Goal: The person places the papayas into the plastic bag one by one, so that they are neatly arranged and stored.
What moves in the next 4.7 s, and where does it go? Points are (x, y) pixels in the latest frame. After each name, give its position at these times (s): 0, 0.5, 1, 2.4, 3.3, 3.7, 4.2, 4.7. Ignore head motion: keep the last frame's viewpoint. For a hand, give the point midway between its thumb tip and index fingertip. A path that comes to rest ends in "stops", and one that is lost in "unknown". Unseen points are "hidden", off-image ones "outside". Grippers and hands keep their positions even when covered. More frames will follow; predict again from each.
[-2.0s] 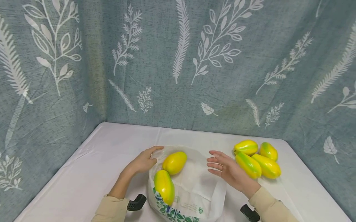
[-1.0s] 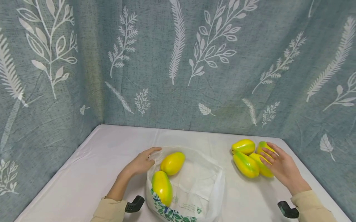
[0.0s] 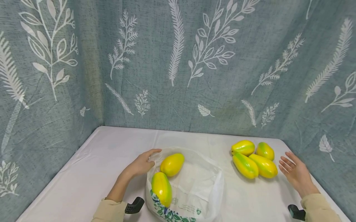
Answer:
yellow-green papaya: (264, 166) (264, 166) (264, 166) (261, 167) (261, 168) (262, 164) (262, 160) (252, 155)
right hand: (276, 151) (271, 152) (267, 154) (259, 159) (259, 161) (260, 159) (261, 155) (252, 147)

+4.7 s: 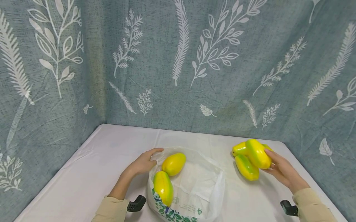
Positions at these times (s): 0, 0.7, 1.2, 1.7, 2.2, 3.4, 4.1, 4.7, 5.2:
yellow-green papaya: (258, 154) (241, 155) (228, 157) (211, 165) (201, 179) (190, 204) (190, 204) stops
right hand: (253, 147) (237, 147) (225, 150) (208, 157) (196, 168) (184, 189) (183, 191) (183, 193) (182, 196)

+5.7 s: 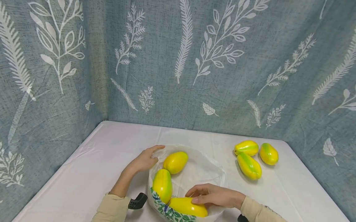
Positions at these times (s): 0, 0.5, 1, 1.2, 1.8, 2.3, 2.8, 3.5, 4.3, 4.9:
right hand: (183, 194) (185, 192) (186, 191) (190, 186) (207, 164) (223, 153) (239, 149) (258, 151) (267, 155) (265, 157)

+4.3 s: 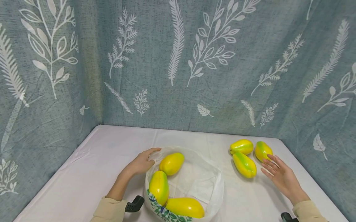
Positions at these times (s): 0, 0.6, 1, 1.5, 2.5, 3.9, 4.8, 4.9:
right hand: (261, 154) (259, 156) (257, 157) (253, 157) (244, 158) (238, 158) (239, 153) (238, 152)

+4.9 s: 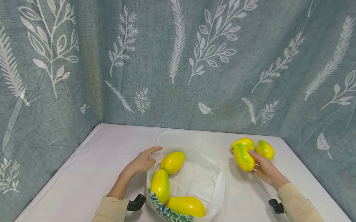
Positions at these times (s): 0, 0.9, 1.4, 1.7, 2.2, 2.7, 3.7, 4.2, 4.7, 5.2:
yellow papaya with green stripe: (244, 157) (235, 151) (226, 151) (223, 152) (216, 154) (207, 158) (193, 170) (190, 174) (187, 176) (184, 178)
right hand: (239, 150) (230, 143) (222, 143) (218, 144) (210, 147) (202, 150) (187, 161) (186, 161) (182, 166) (180, 168)

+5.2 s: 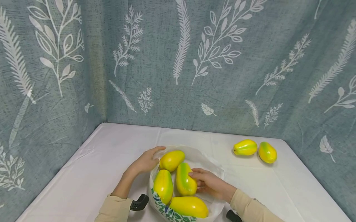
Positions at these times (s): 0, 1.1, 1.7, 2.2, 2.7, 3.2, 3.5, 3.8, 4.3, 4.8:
right hand: (182, 170) (180, 173) (187, 172) (199, 162) (218, 150) (233, 149) (242, 149) (252, 153) (266, 159) (273, 159)

